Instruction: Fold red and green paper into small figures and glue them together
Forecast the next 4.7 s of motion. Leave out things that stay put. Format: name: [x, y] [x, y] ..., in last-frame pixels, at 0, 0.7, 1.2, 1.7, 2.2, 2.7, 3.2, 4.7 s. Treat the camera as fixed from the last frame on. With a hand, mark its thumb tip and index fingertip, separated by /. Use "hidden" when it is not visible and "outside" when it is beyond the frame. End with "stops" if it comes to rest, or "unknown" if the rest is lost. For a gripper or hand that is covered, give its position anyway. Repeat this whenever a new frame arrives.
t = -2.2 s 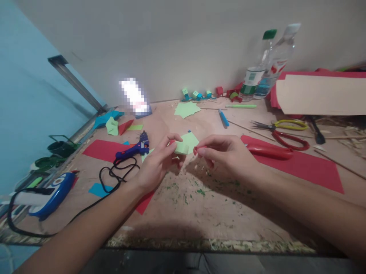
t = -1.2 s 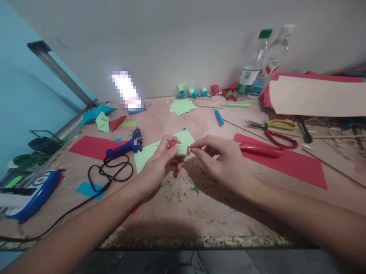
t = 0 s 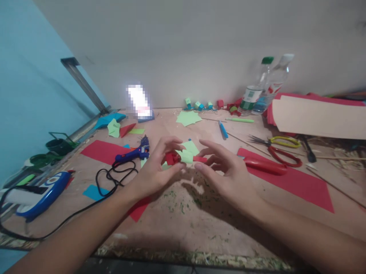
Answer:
red and green folded paper figure: [180, 158] [179, 156] [178, 155] [181, 159] [180, 157] [184, 156] [190, 159] [192, 161]
small red paper piece: [200, 159] [196, 161] [195, 160] [193, 163] [196, 159] [198, 158] hidden hidden
left hand: [186, 160]/[182, 145] [185, 171]/[182, 146] [184, 162]/[181, 147] [184, 165]/[185, 154] [184, 164]/[182, 146] [187, 163]/[178, 148] [187, 164]/[187, 157] [187, 162]/[190, 160]
right hand: [196, 162]/[197, 142] [193, 162]/[196, 158] [189, 168]/[192, 159] [195, 165]/[192, 168] [195, 161]/[194, 163] [194, 160]/[197, 159] [188, 169]/[188, 162] [189, 171]/[186, 169]

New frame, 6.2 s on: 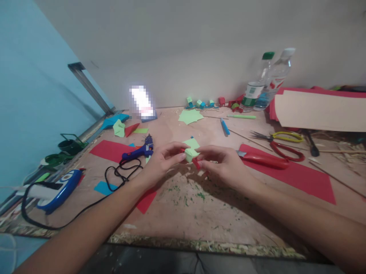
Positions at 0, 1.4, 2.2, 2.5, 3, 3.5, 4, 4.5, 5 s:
red and green folded paper figure: [190, 155] [188, 156] [190, 160] [190, 158] [192, 160] [191, 163] [194, 164] [195, 166] [195, 167]
small red paper piece: [196, 163] hidden [196, 172] [195, 170] [201, 175] [199, 181] hidden hidden hidden
left hand: [188, 154]/[190, 149] [194, 164]/[192, 152] [189, 159]/[197, 151] [189, 162]/[191, 151] [191, 159]/[189, 147] [192, 159]/[189, 149] [193, 160]/[191, 153] [197, 164]/[193, 160] [196, 164]/[193, 162]
right hand: [196, 163]/[192, 154] [195, 163]/[191, 155] [195, 163]/[191, 161] [195, 163]/[191, 160] [196, 158]/[193, 159] [197, 161]/[191, 159] [198, 165]/[193, 161] [198, 165]/[197, 168] [200, 168]/[198, 171]

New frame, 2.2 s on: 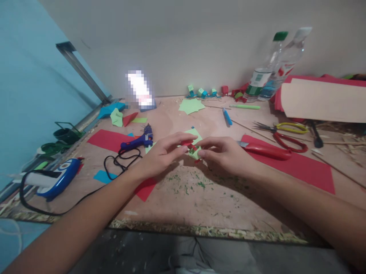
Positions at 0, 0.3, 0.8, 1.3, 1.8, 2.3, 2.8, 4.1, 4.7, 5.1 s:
red and green folded paper figure: [192, 149] [191, 148] [193, 149] [193, 152] [196, 154] [196, 156] [197, 157] [194, 154] [194, 156] [195, 157]
small red paper piece: [197, 161] [196, 160] [203, 165] [200, 171] hidden hidden hidden hidden hidden hidden
left hand: [190, 149]/[199, 141] [191, 152]/[193, 140] [192, 148]/[190, 136] [193, 148]/[191, 138] [195, 150]/[192, 143] [199, 154]/[194, 150] [198, 153]/[195, 152] [195, 157]/[193, 148] [194, 159]/[197, 152] [196, 158]/[197, 154]
right hand: [197, 153]/[192, 151] [196, 153]/[193, 150] [198, 148]/[195, 149] [199, 151]/[192, 149] [199, 155]/[194, 150] [200, 155]/[199, 158] [202, 158]/[199, 161] [197, 166]/[189, 146] stops

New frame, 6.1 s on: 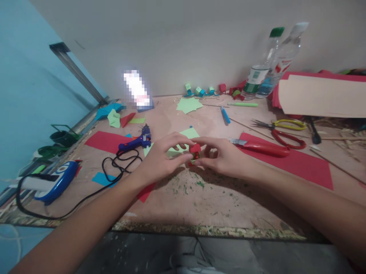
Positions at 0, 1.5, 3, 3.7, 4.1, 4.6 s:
left hand: [192, 155]/[195, 147] [194, 158]/[197, 152] [193, 155]/[197, 149] [192, 159]/[198, 157] stops

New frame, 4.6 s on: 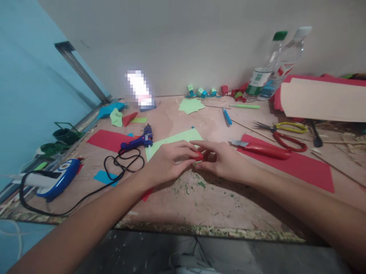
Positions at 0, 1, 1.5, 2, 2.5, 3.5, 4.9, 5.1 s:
blue pen: [227, 117] [227, 117] [227, 117] [227, 117] [227, 117] [227, 117] hidden [235, 115]
left hand: [197, 160]/[202, 159] [196, 159]/[200, 157] [198, 162]/[202, 161] [196, 160]/[202, 156] [195, 158]/[200, 150] [199, 158]/[204, 156] [200, 167]/[206, 159] [198, 162]/[202, 155]
right hand: [195, 166]/[187, 144] [195, 167]/[187, 145] [196, 166]/[187, 146] [194, 168]/[188, 146] [193, 167]/[188, 142] [194, 172]/[185, 149] [213, 129]/[216, 118] [221, 121]/[224, 106]

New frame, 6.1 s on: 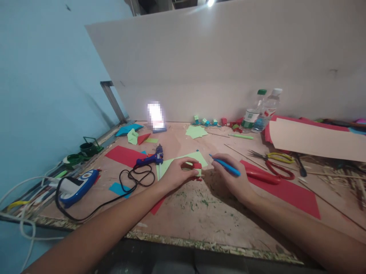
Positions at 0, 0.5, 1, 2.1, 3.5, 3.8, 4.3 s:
blue pen: [225, 166] [216, 170] [210, 169] stops
right hand: [211, 163]/[210, 160] [205, 166]/[203, 166] [201, 168]/[198, 167] [200, 168]/[197, 167] [200, 166]/[199, 166] stops

